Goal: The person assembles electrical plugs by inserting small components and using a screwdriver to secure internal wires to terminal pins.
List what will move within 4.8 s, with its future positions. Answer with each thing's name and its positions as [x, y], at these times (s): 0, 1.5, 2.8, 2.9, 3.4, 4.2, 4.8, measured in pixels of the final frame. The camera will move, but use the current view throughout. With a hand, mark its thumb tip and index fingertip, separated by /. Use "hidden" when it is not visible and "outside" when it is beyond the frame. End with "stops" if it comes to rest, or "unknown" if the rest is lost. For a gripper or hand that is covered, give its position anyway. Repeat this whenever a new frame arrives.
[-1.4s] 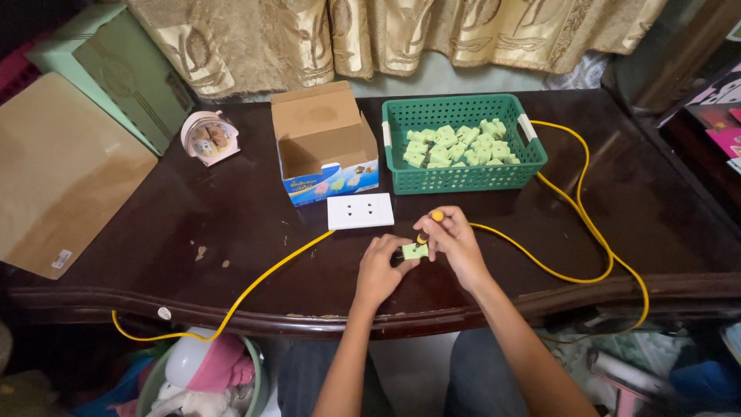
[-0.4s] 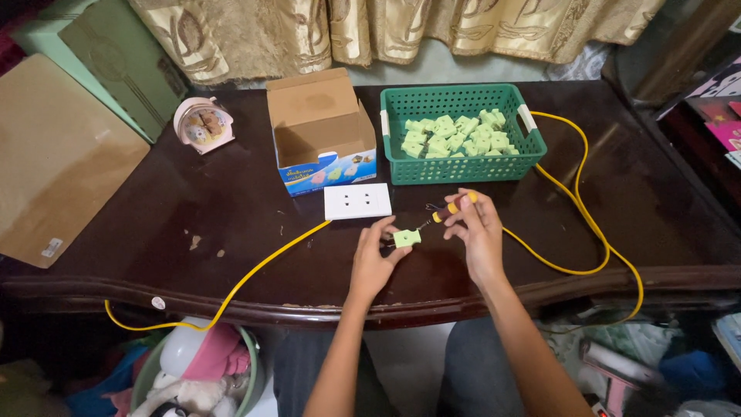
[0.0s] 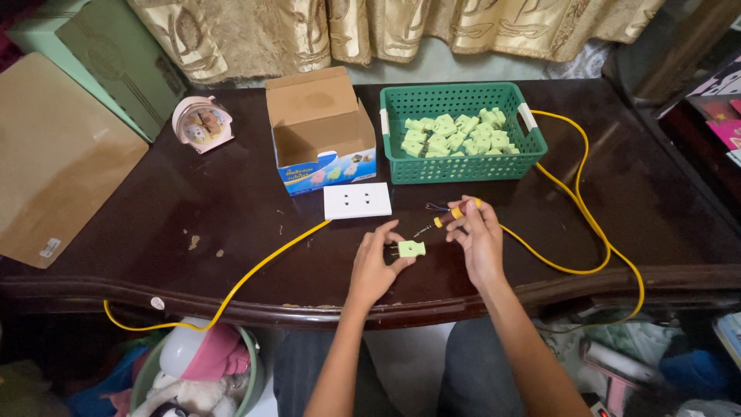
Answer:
yellow and brown screwdriver: [448, 217] [436, 221] [439, 221] [440, 222] [450, 229] [431, 237] [427, 239]
metal plug pin: [394, 247] hidden hidden hidden [386, 238] [391, 219] [399, 222]
left hand: [413, 262]/[396, 223] [409, 260]/[401, 242] [416, 237]/[411, 230] [415, 235]/[410, 230] [390, 241]/[388, 240] [387, 226]/[386, 220] [399, 230]/[396, 219]
right hand: [471, 201]/[463, 198] [458, 213]/[452, 207] [461, 214]/[454, 211] [462, 214]/[456, 212] [444, 239]/[459, 224] [423, 235]/[419, 224] [415, 242]/[418, 230]

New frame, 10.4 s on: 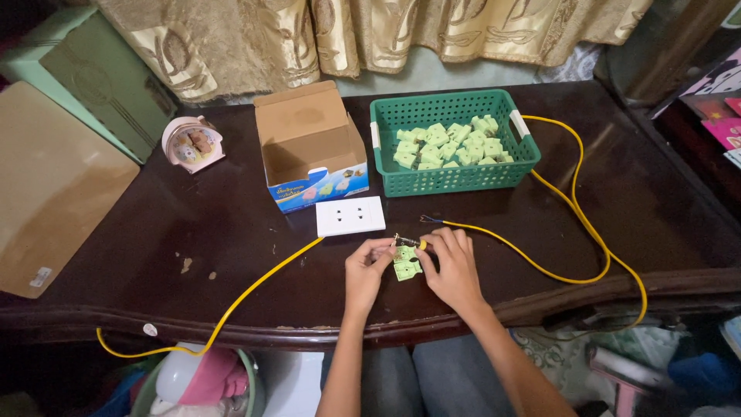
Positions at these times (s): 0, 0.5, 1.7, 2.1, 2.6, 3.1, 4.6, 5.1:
metal plug pin: [396, 239] [394, 239] [394, 240] [395, 240] [396, 239] [394, 240] [381, 244] [380, 245]
left hand: [397, 250]/[396, 241] [397, 252]/[395, 240] [397, 251]/[395, 240] [397, 250]/[395, 239] [397, 251]/[395, 240] [396, 251]/[394, 240] [373, 250]/[377, 245] [388, 259]/[383, 261]

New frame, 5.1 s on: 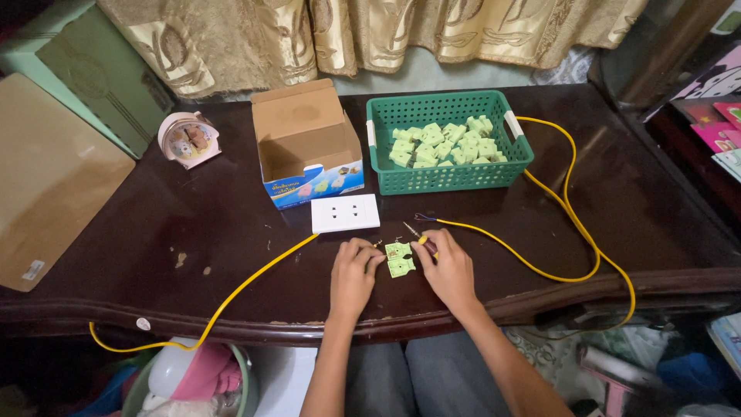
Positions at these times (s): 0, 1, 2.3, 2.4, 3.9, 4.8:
metal plug pin: [383, 256] [380, 233] [384, 233] [385, 233] [389, 237] [389, 238]
left hand: [385, 258]/[380, 260] [371, 235]/[380, 234] [383, 242]/[381, 231] [383, 243]/[382, 232] [390, 248]/[389, 236] [390, 251]/[388, 238]
right hand: [412, 246]/[424, 237] [413, 250]/[415, 246] [403, 250]/[408, 240] [402, 252]/[407, 241] [409, 253]/[417, 243] [408, 254]/[415, 245]

